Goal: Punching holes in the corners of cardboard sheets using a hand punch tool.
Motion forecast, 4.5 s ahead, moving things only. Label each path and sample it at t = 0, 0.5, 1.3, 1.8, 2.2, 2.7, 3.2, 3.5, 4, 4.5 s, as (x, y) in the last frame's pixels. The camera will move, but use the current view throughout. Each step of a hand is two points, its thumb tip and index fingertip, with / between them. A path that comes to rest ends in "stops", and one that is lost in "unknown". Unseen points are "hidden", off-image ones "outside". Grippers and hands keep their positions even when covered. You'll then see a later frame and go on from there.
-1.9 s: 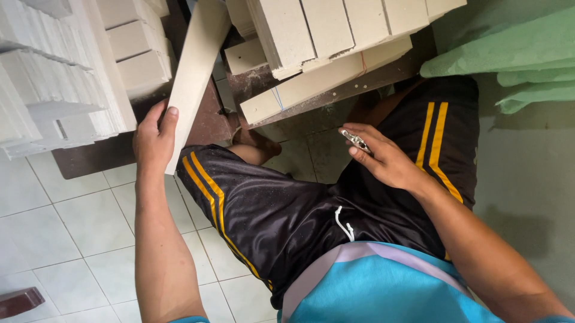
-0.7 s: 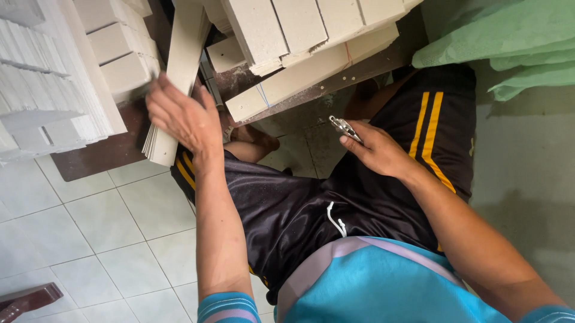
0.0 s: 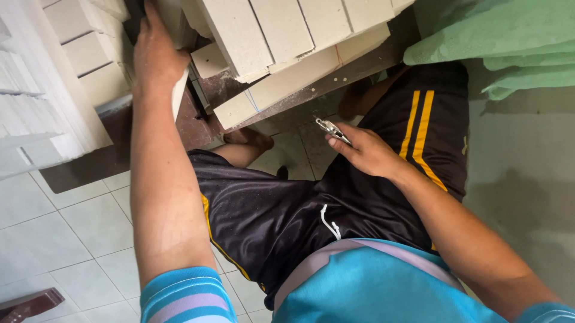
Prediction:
metal hand hole punch: (333, 132) (334, 132) (344, 129) (346, 132) (349, 128) (349, 126) (350, 126) (351, 126) (353, 128) (351, 131)
stack of cardboard strips: (180, 72) (167, 71) (163, 66) (169, 65) (165, 90) stops
stack of cardboard strips: hidden hidden hidden outside outside outside outside outside outside (188, 125)
left hand: (189, 60)/(144, 2) (175, 150)/(128, 134) (169, 141)/(138, 130) (176, 113)/(148, 95) outside outside outside outside (180, 109)/(136, 89) (217, 174)/(212, 162)
right hand: (330, 141)/(329, 139) (330, 142)/(326, 134) (340, 140)/(339, 135) (342, 144)/(344, 142) (346, 139)/(345, 139) (345, 137)/(347, 140) (347, 138)/(340, 131) (347, 138)/(339, 128) (347, 139)/(345, 136) (346, 143)/(348, 142)

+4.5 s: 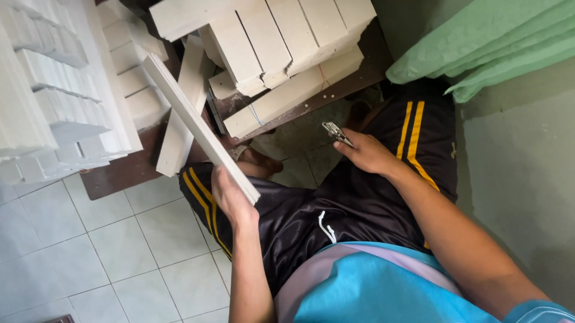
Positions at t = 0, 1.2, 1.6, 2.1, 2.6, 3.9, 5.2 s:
metal hand hole punch: (339, 135) (339, 139) (338, 139) (339, 139) (339, 139) (321, 147) (314, 138)
stack of cardboard strips: (201, 128) (240, 104) (216, 102) (235, 98) (239, 101) (237, 100) (239, 95)
left hand: (221, 165)/(218, 160) (275, 120)/(277, 119) (254, 120)/(257, 115) (255, 119)/(276, 110) (261, 126)/(280, 111) (276, 121)/(274, 119) (277, 117)/(274, 112)
right hand: (334, 145)/(338, 146) (338, 148)/(337, 147) (338, 150)/(336, 145) (338, 149)/(336, 145) (338, 150)/(335, 144) (321, 156)/(333, 164) (315, 151)/(313, 150)

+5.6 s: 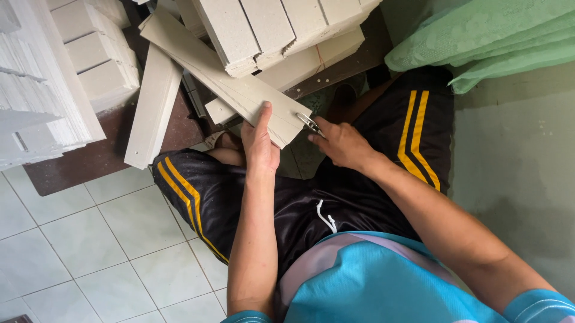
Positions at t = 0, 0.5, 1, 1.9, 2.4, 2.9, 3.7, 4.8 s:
metal hand hole punch: (311, 124) (315, 134) (305, 135) (308, 127) (311, 138) (303, 136) (307, 129) (298, 140)
right hand: (315, 138)/(317, 135) (316, 143)/(324, 148) (302, 147)/(314, 153) (314, 139)/(317, 140) (311, 147)/(322, 155) (300, 148)/(310, 153) (311, 142)/(316, 145) (291, 156)/(295, 153)

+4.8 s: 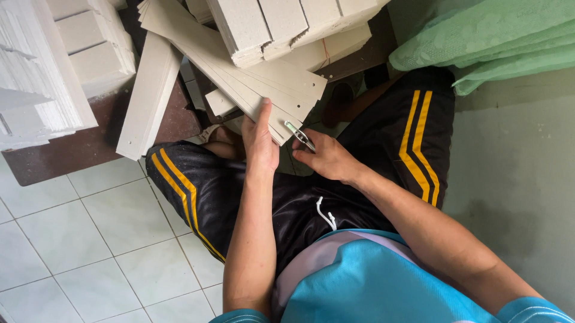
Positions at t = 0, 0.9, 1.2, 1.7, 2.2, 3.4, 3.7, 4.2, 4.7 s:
metal hand hole punch: (300, 135) (315, 129) (312, 134) (311, 133) (300, 134) (301, 137) (295, 136) (299, 123) (319, 136)
left hand: (270, 98)/(262, 94) (253, 99)/(259, 91) (261, 108)/(258, 103) (262, 108)/(257, 105) (266, 105)/(256, 100) (269, 104)/(259, 103) (268, 104)/(258, 103) (269, 104)/(263, 101) (253, 100)/(254, 91)
right hand: (293, 152)/(297, 150) (317, 143)/(327, 147) (316, 146)/(325, 153) (315, 144)/(324, 152) (298, 146)/(307, 151) (298, 148)/(307, 155) (289, 152)/(291, 150) (304, 138)/(314, 133) (322, 148)/(326, 145)

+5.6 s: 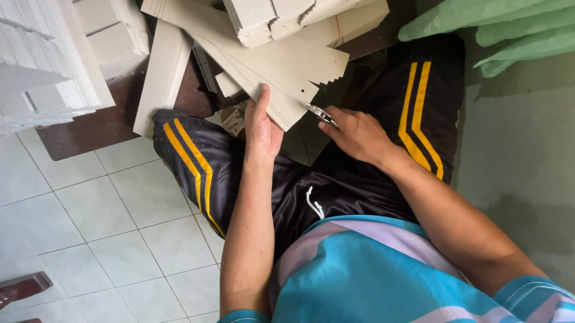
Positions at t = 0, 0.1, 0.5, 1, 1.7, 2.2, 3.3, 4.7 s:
metal hand hole punch: (321, 114) (321, 117) (327, 126) (329, 118) (314, 121) (306, 113) (313, 125) (315, 120)
left hand: (266, 84)/(267, 78) (265, 87)/(267, 80) (261, 85)/(262, 79) (265, 87)/(264, 79) (269, 93)/(266, 87) (271, 87)/(266, 82) (273, 88)/(265, 85) (246, 82)/(259, 75)
right hand: (323, 124)/(329, 123) (321, 127)/(328, 125) (324, 134)/(331, 131) (324, 128)/(336, 130) (312, 130)/(325, 143) (301, 127)/(314, 129) (311, 135)/(320, 141) (317, 131)/(326, 137)

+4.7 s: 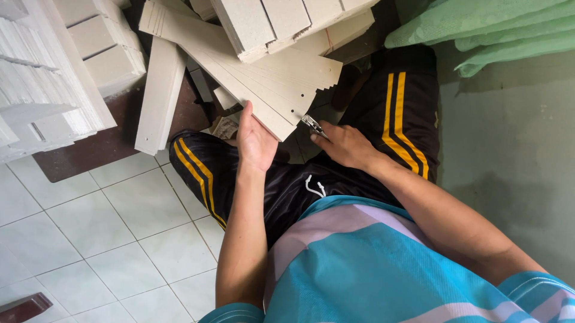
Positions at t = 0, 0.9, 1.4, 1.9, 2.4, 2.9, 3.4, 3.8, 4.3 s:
metal hand hole punch: (314, 126) (312, 130) (312, 131) (297, 133) (298, 129) (305, 121) (300, 133) (298, 131) (305, 122)
left hand: (248, 96)/(258, 86) (257, 106)/(253, 102) (262, 102)/(257, 98) (260, 104)/(254, 101) (264, 104)/(257, 97) (267, 101)/(257, 97) stops
right hand: (316, 136)/(324, 141) (314, 142)/(322, 147) (314, 144)/(322, 149) (296, 145)/(307, 149) (299, 145)/(300, 142) (310, 132)/(312, 126) (299, 143)/(311, 150) (296, 148)/(297, 147) (311, 133)/(311, 123)

